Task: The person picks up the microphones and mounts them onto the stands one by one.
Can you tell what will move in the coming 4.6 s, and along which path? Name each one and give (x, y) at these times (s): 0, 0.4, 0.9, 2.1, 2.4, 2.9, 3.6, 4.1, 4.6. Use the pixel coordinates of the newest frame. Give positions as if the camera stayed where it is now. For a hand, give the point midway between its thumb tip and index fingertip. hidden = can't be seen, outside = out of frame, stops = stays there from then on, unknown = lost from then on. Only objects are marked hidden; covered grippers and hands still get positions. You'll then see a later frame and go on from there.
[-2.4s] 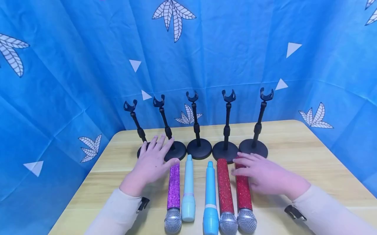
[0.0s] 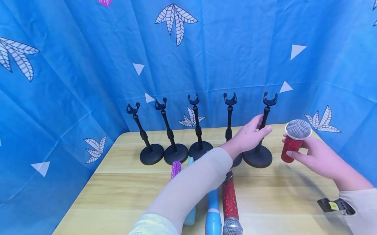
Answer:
red glitter microphone: (294, 141) (300, 130) (304, 108) (280, 103) (278, 105) (282, 99) (278, 113) (275, 116) (274, 122)
black microphone stand: (262, 135) (264, 144) (260, 152) (260, 156) stops
left hand: (267, 120) (272, 130) (270, 134) (271, 140) (271, 137) (271, 137) (271, 136) (272, 133) (273, 129)
right hand: (285, 144) (289, 135) (290, 109) (261, 113) (261, 110) (264, 109) (264, 113) (260, 116) (257, 117)

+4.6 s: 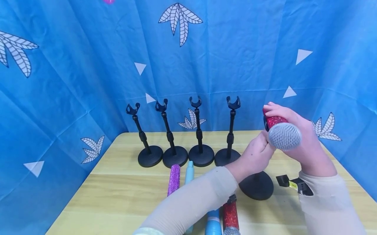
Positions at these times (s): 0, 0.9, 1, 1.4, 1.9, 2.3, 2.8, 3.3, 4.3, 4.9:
left hand: (276, 136) (275, 137) (275, 137) (273, 141) (275, 138) (276, 136) (274, 140) (266, 148) (266, 148) (269, 156)
right hand: (261, 123) (260, 124) (259, 125) (258, 126) (267, 127) (276, 153) (261, 187) (259, 189) stops

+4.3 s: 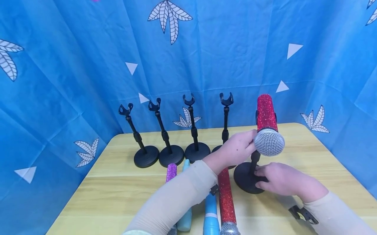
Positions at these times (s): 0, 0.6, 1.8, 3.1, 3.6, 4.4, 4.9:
red glitter microphone: (267, 124) (268, 124) (268, 124) (263, 139) stops
left hand: (260, 143) (263, 150) (263, 157) (258, 150) (259, 154) (258, 153) (254, 159)

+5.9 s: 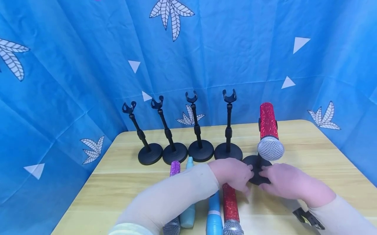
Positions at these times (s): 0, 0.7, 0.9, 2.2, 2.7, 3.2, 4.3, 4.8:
red glitter microphone: (269, 131) (271, 115) (270, 113) (261, 113) stops
red glitter microphone: (230, 201) (230, 201) (230, 201) (230, 201) (231, 201) (236, 203) (252, 131) (243, 103)
black microphone stand: (260, 158) (262, 136) (262, 133) (243, 155) stops
black microphone stand: (229, 131) (229, 131) (229, 131) (229, 131) (229, 131) (228, 133) (225, 150) (221, 156)
left hand: (251, 187) (256, 170) (255, 167) (221, 130) (227, 113) (229, 118) (226, 137) (221, 144)
right hand: (259, 185) (260, 166) (261, 164) (228, 191) (227, 202) (232, 206) (239, 141) (229, 105)

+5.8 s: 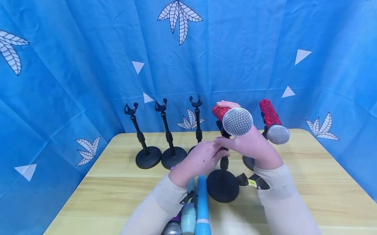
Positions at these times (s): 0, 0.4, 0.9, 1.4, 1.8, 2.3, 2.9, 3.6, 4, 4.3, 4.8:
red glitter microphone: (232, 119) (231, 121) (236, 113) (235, 115) (237, 126) (234, 133) (234, 137) (230, 135) stops
right hand: (215, 123) (215, 123) (217, 123) (216, 124) (219, 127) (221, 129) (217, 134) (216, 131) (213, 130) (213, 130) (216, 132)

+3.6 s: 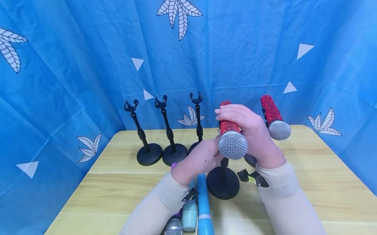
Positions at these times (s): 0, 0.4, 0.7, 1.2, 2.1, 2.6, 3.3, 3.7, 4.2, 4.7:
right hand: (216, 127) (214, 126) (213, 126) (217, 129) (226, 181) (227, 185) (225, 182) (225, 182) (225, 183) (223, 180)

